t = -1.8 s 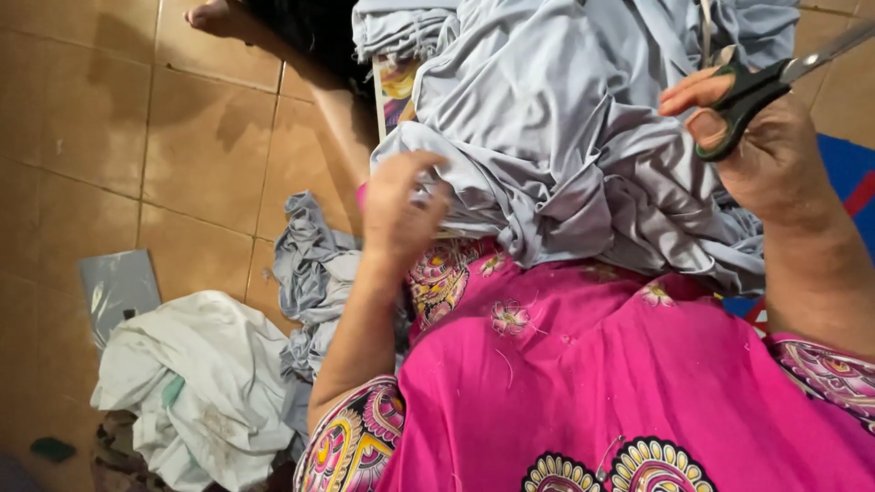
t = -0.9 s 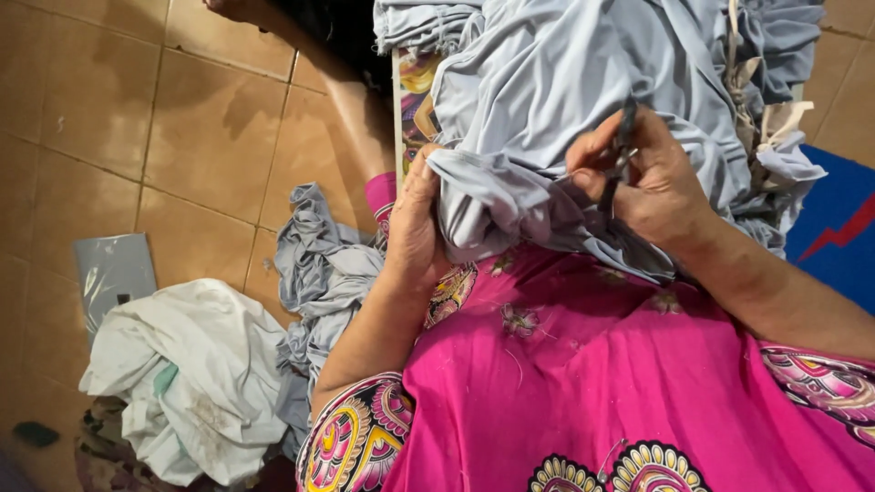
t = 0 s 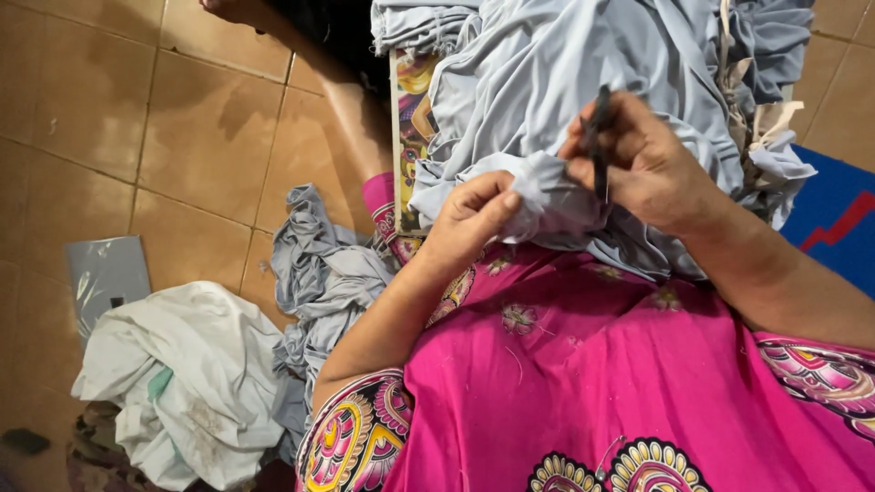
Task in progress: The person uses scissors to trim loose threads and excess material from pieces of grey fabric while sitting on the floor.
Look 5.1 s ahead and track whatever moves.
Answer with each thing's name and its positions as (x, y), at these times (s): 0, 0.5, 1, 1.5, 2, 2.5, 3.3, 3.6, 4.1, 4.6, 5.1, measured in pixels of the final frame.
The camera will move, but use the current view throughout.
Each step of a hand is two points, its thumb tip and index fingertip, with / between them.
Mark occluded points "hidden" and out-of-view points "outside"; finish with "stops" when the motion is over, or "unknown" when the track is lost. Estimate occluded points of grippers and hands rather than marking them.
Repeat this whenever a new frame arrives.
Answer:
black-handled scissors: (599, 144) (560, 199) (612, 177) (598, 168) (592, 187) (607, 172) (605, 172) (602, 172) (610, 198) (607, 169) (606, 177)
light grey garment: (544, 202) (533, 191) (530, 200) (522, 187) (524, 195) (524, 196) (522, 190) stops
left hand: (521, 201)/(524, 214) (523, 190)/(514, 192) (497, 176)/(513, 181) (487, 186)/(512, 181) (505, 199)/(524, 182) (506, 208)/(528, 195) (508, 209)/(531, 199) (517, 215)/(535, 198) (506, 208)/(524, 190) (507, 210)/(531, 192) (484, 199)/(499, 191)
right hand: (571, 170)/(575, 132) (532, 198)/(543, 177) (568, 196)/(573, 161) (601, 183)/(653, 168) (617, 203)/(645, 180) (627, 163)/(676, 153) (618, 167)/(671, 151) (622, 160)/(684, 162) (608, 192)/(646, 184) (626, 168)/(676, 153) (630, 170)/(674, 154)

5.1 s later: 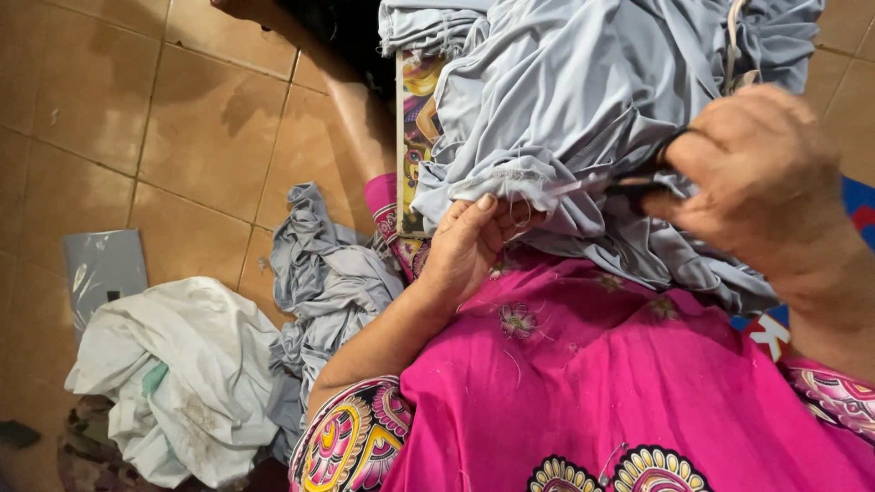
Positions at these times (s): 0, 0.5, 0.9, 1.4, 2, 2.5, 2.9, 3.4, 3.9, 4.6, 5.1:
black-handled scissors: (612, 182) (616, 190) (615, 174) (619, 172) (558, 215) (622, 180) (582, 221) (580, 219) (617, 210) (564, 221) (576, 212)
light grey garment: (526, 189) (531, 191) (531, 188) (533, 185) (526, 181) (551, 220) (505, 215) (510, 215) (534, 222) (517, 220) (519, 222)
left hand: (489, 200)/(505, 193) (505, 208)/(523, 189) (493, 203)/(522, 192) (500, 206)/(526, 190) (522, 224)/(555, 184) (525, 218)/(522, 233) (451, 179)/(471, 194) (458, 184)/(481, 191) (511, 202)/(517, 218) (485, 218)/(487, 205) (490, 215)/(496, 210)
right hand: (636, 176)/(682, 161) (624, 195)/(664, 182) (658, 161)/(699, 160) (647, 192)/(682, 167) (561, 206)/(569, 183) (579, 209)/(581, 180) (580, 239)/(629, 222) (600, 232)/(629, 206) (566, 234)/(579, 207) (594, 234)/(626, 217) (603, 223)/(631, 200)

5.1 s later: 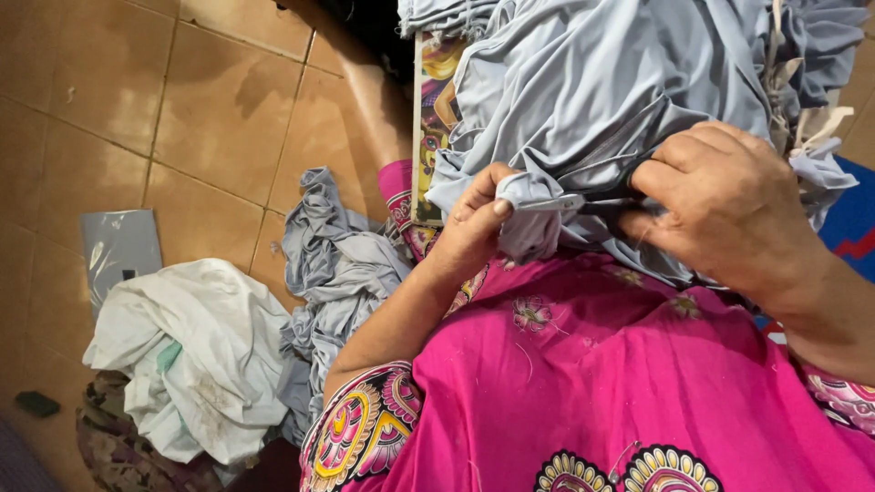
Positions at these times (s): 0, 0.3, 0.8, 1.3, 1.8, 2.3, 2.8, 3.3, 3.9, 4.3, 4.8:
black-handled scissors: (596, 204) (606, 206) (563, 258) (657, 125) (650, 122) outside (488, 108) (517, 236) (648, 205) (733, 159) (565, 203)
light grey garment: (536, 212) (524, 214) (474, 183) (507, 126) (528, 111) (578, 35) outside (448, 225) (504, 218) (543, 207) (514, 228)
left hand: (507, 204)/(513, 199) (491, 201)/(500, 193) (377, 181)/(392, 131) (426, 146)/(414, 112) (463, 104)/(451, 105) (583, 42)/outside outside (212, 368)/(213, 347) (421, 266)/(420, 240) (540, 167)/(551, 160) (510, 179)/(512, 185)
right hand: (624, 215)/(655, 193) (631, 231)/(670, 204) (568, 286)/(588, 253) (612, 150)/(633, 119) (615, 141)/(608, 121) outside (458, 104)/(444, 102) (514, 248)/(509, 220) (655, 228)/(649, 221) (701, 201)/(678, 206) (555, 229)/(553, 192)

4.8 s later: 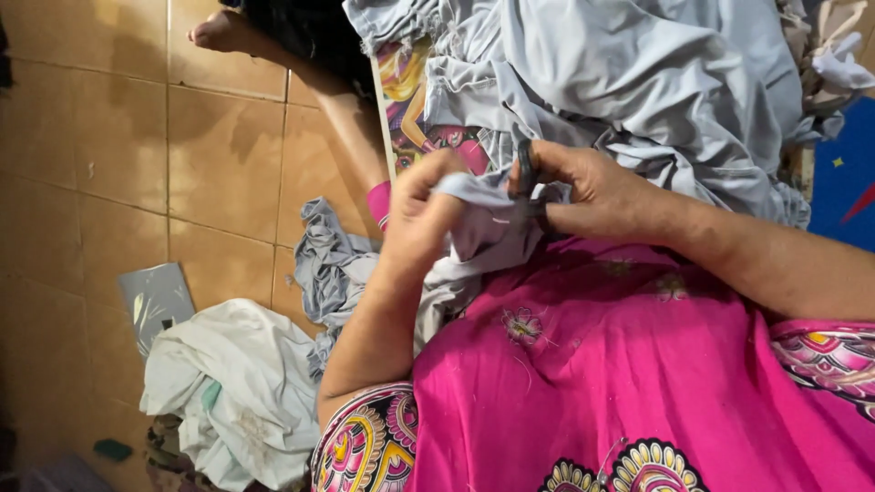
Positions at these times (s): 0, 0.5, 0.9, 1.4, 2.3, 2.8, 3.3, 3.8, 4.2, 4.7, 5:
black-handled scissors: (525, 194) (528, 177) (552, 168) (540, 204) (540, 183) (546, 181) (559, 177) (545, 180) (571, 188) (582, 173) (544, 222)
light grey garment: (485, 225) (510, 224) (506, 212) (510, 214) (499, 215) (503, 216) (511, 212) (500, 214) (503, 213) (511, 211) (500, 215)
left hand: (464, 182)/(465, 188) (529, 200)/(526, 175) (493, 194)/(497, 180) (512, 203)/(501, 201) (470, 170)/(467, 164) (476, 180)/(469, 169) (492, 188)/(477, 155) (484, 188)/(468, 188) (483, 196)/(470, 195) (498, 208)/(488, 200) (469, 197)/(456, 199)
right hand: (520, 222)/(512, 185) (529, 202)/(516, 161) (544, 201)/(534, 156) (551, 208)/(539, 163) (564, 213)/(602, 191) (583, 205)/(615, 188) (580, 210)/(565, 208) (580, 204)/(610, 185) (579, 208)/(610, 191) (559, 203)/(564, 186) (550, 226)/(536, 209)

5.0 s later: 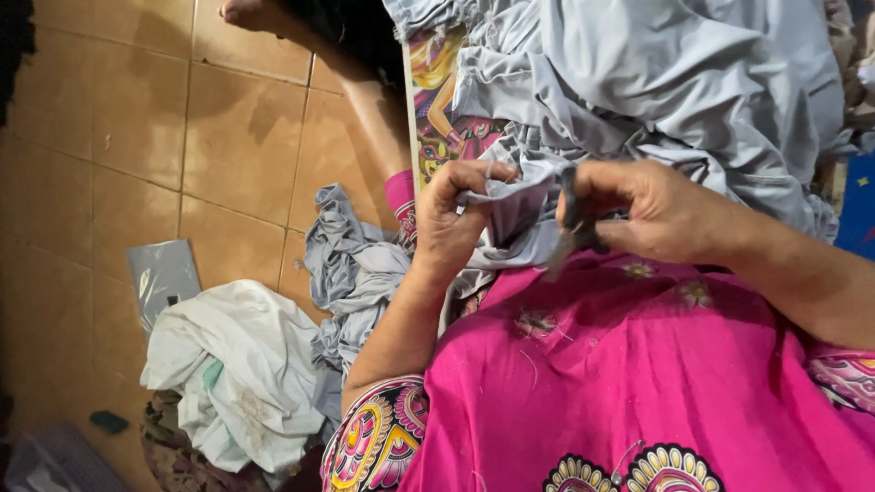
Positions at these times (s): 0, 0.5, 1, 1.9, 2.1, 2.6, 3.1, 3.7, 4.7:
black-handled scissors: (570, 225) (579, 211) (567, 245) (572, 200) (559, 198) (586, 189) (592, 113) (572, 160) (511, 222)
light grey garment: (522, 216) (520, 225) (527, 227) (516, 221) (517, 223) (514, 217) (513, 212) (474, 213) (481, 213)
left hand: (494, 196)/(483, 197) (498, 206)/(477, 216) (534, 209)/(508, 215) (483, 202)/(475, 191) (490, 217)/(486, 200) (484, 223)/(486, 204) (484, 218)/(482, 203) (382, 162)/(375, 162) (473, 230)/(460, 181)
right hand: (575, 230)/(563, 212) (621, 226)/(647, 206) (543, 235)/(548, 212) (596, 220)/(617, 203) (598, 213)/(621, 201) (589, 212)/(599, 200) (546, 154)/(558, 119) (539, 195)/(537, 165) (535, 219)/(512, 204)

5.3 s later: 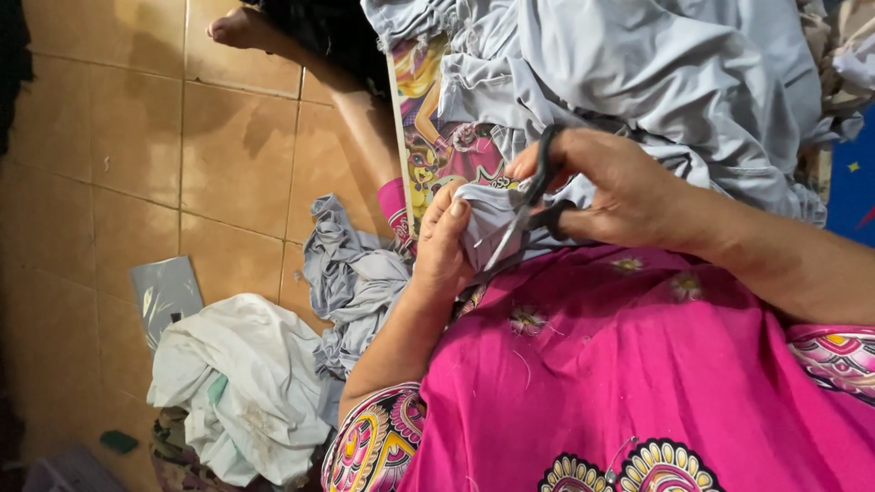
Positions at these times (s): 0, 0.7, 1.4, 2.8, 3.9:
black-handled scissors: (525, 213) (555, 190) (541, 189) (584, 163) (721, 91)
light grey garment: (489, 225) (510, 226) (500, 231) (462, 237) (560, 204)
left hand: (461, 200)/(467, 187) (529, 231)/(530, 203) (472, 192)/(470, 179) (396, 214)/(403, 204) (528, 200)/(537, 200)
right hand: (538, 217)/(524, 174) (551, 203)/(547, 173) (566, 217)/(597, 191) (568, 193)/(576, 186) (662, 130)/(637, 140)

